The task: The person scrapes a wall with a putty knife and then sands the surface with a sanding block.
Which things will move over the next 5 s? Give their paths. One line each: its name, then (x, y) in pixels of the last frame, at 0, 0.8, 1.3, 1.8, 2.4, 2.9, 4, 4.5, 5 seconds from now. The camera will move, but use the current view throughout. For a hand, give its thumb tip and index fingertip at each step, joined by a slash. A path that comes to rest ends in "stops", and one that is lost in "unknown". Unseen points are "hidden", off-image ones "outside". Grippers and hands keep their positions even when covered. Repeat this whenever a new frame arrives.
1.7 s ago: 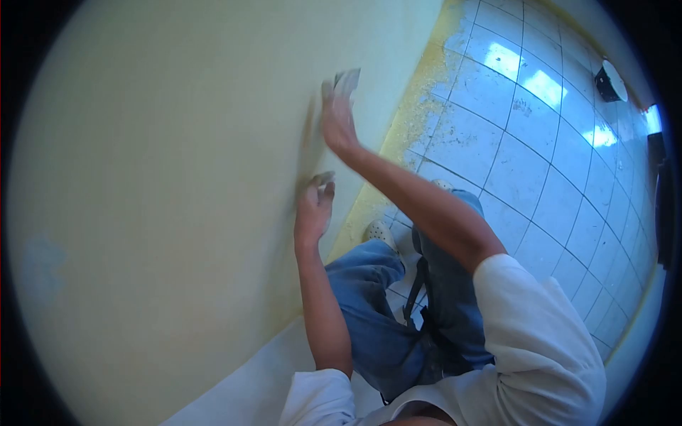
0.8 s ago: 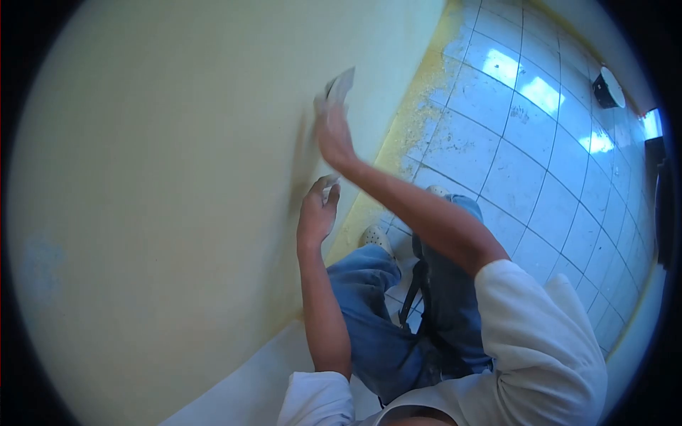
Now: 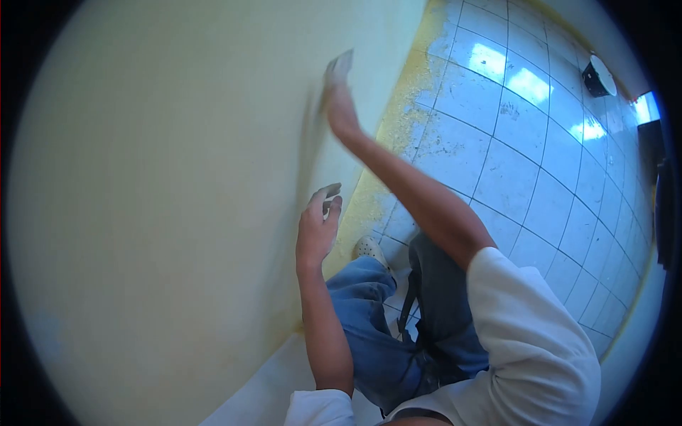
folded gray sandpaper sheet: (341, 65) (337, 54) (333, 45) (307, 64) (314, 44) (324, 79) (325, 106) (323, 107) (334, 109)
left hand: (336, 200)/(335, 188) (349, 182)/(345, 174) (341, 188)/(338, 180) (331, 192)/(328, 182) (344, 185)/(339, 174) (351, 181)/(346, 170) (337, 192)/(332, 182) (348, 187)/(339, 176) (348, 187)/(345, 177)
right hand: (315, 90)/(336, 67) (318, 71)/(334, 58) (305, 81)/(323, 53) (295, 81)/(318, 48) (317, 58)/(324, 38) (317, 85)/(332, 64) (310, 118)/(329, 102) (311, 109)/(334, 99) (337, 103)/(341, 106)

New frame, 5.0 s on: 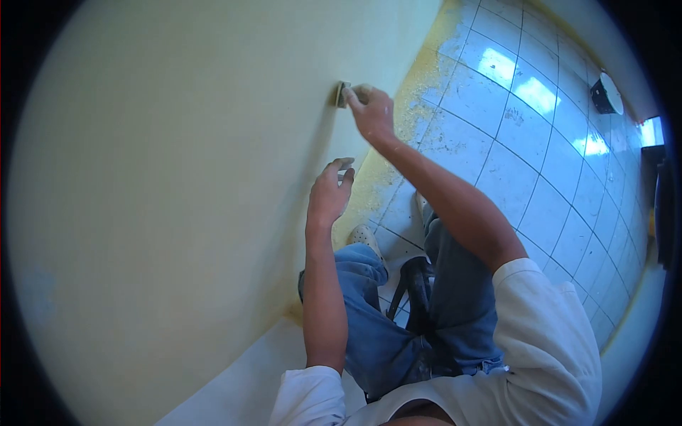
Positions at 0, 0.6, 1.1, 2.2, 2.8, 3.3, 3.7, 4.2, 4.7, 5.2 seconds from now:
folded gray sandpaper sheet: (343, 95) (361, 96) (382, 121) (389, 94) (340, 86) (328, 94) (340, 107) (333, 114) (310, 85) (319, 94)
left hand: (350, 170)/(347, 161) (354, 169)/(352, 160) (353, 167)/(349, 158) (349, 158)/(339, 155) (325, 173)/(319, 170) (322, 173)/(313, 170) (322, 179)/(314, 174) (316, 179)/(312, 175) (313, 184)/(309, 179) (314, 188)/(308, 181)
right hand: (347, 90)/(350, 93) (370, 86)/(370, 88) (380, 101)/(381, 102) (390, 94)/(386, 89) (335, 99)/(343, 81) (327, 108)/(329, 101) (321, 117)/(319, 116) (324, 121)/(339, 109) (304, 114)/(317, 84) (310, 119)/(320, 91)

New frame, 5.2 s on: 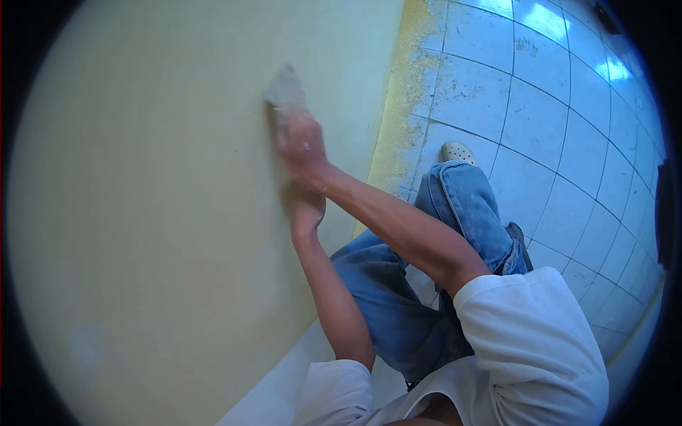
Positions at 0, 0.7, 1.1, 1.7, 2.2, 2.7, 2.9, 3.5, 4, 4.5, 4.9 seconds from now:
folded gray sandpaper sheet: (285, 89) (275, 89) (315, 107) (330, 120) (324, 118) (321, 107) (325, 120) (313, 113) (324, 131) (325, 132) (329, 109)
left hand: (320, 179)/(315, 173) (321, 178)/(314, 168) (318, 181)/(313, 171) (321, 179)/(319, 174) (324, 185)/(322, 179) (325, 193)/(329, 191) stops
right hand: (285, 118)/(284, 87) (299, 127)/(286, 95) (312, 130)/(301, 99) (325, 134)/(323, 117) (322, 132)/(320, 125) (319, 127)/(318, 115) (322, 127)/(322, 115) (314, 130)/(310, 110) (320, 139)/(315, 115) (321, 135)/(316, 116) (327, 126)/(327, 114)

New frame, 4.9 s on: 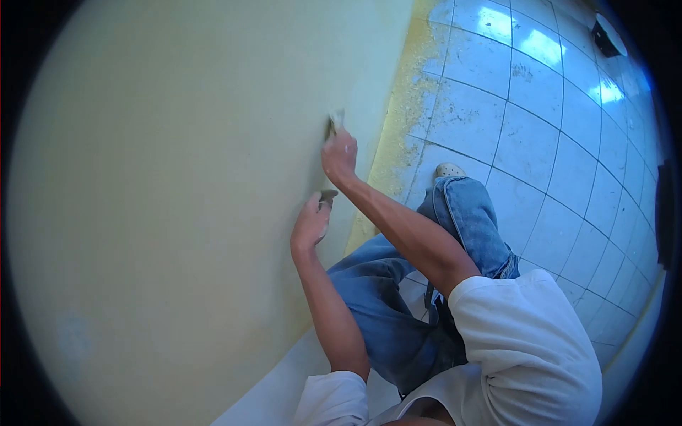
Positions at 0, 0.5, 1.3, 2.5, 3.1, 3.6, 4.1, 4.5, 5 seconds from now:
folded gray sandpaper sheet: (336, 121) (345, 140) (346, 105) (343, 88) (343, 84) (345, 84) (352, 32) (344, 13) (351, 38)
left hand: (329, 200)/(331, 196) (330, 197)/(333, 192) (339, 193)/(340, 187) (350, 172)/(349, 165) (352, 167)/(351, 160) (352, 165)/(352, 158) (360, 163)/(360, 156) (368, 120)/(364, 110) (362, 119)/(351, 108)
right hand: (333, 137)/(333, 125) (339, 139)/(339, 131) (343, 115)/(346, 112) (340, 89)/(338, 77) (338, 85)/(336, 78) (342, 86)/(338, 66) (351, 41)/(347, 33) (355, 34)/(348, 16) (363, 59)/(360, 35)

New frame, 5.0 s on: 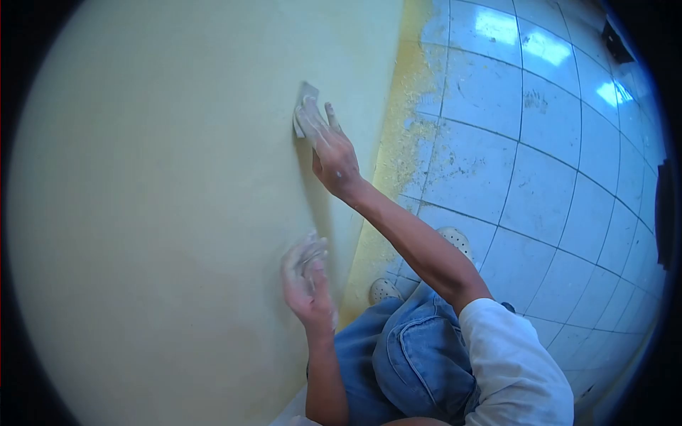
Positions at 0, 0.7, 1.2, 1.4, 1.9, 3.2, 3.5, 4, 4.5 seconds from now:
folded gray sandpaper sheet: (306, 109) (343, 118) (346, 114) (355, 118) (335, 92) (317, 87) (241, 89) (232, 84) (251, 68)
left hand: (315, 262)/(303, 241) (326, 256)/(315, 236) (345, 243)/(333, 219) (353, 243)/(342, 219) (350, 246)/(342, 223) (316, 269)/(311, 247) (291, 300)/(284, 276) (263, 334)/(254, 309) (276, 341)/(266, 318)
right hand: (327, 136)/(316, 103) (345, 144)/(340, 116) (346, 140)/(343, 116) (347, 139)/(345, 115) (338, 131)/(330, 98) (309, 126)/(299, 83) (269, 138)/(256, 93) (258, 132)/(243, 80) (243, 127)/(236, 84)

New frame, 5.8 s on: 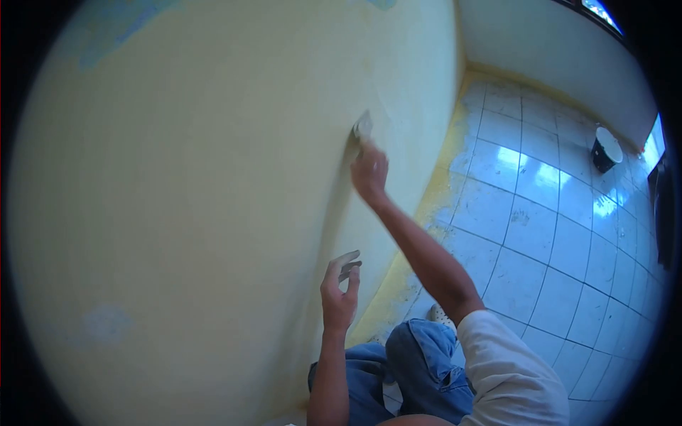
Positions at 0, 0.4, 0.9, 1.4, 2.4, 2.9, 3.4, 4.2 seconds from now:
folded gray sandpaper sheet: (362, 127) (371, 107) (365, 95) (361, 87) (344, 64) (343, 62) (340, 65) (324, 46)
left hand: (356, 268)/(357, 255) (353, 269)/(354, 256) (354, 269)/(355, 257) (355, 271)/(356, 259) (359, 266)/(358, 256) (361, 278)/(357, 259) (370, 282)/(363, 259) (342, 273)/(323, 254)
right hand: (366, 149)/(366, 130) (366, 133)/(363, 119) (359, 124)/(355, 106) (347, 122)/(349, 109) (336, 96)/(338, 79) (337, 93)/(338, 75) (342, 87)/(344, 60) (300, 60)/(321, 29)

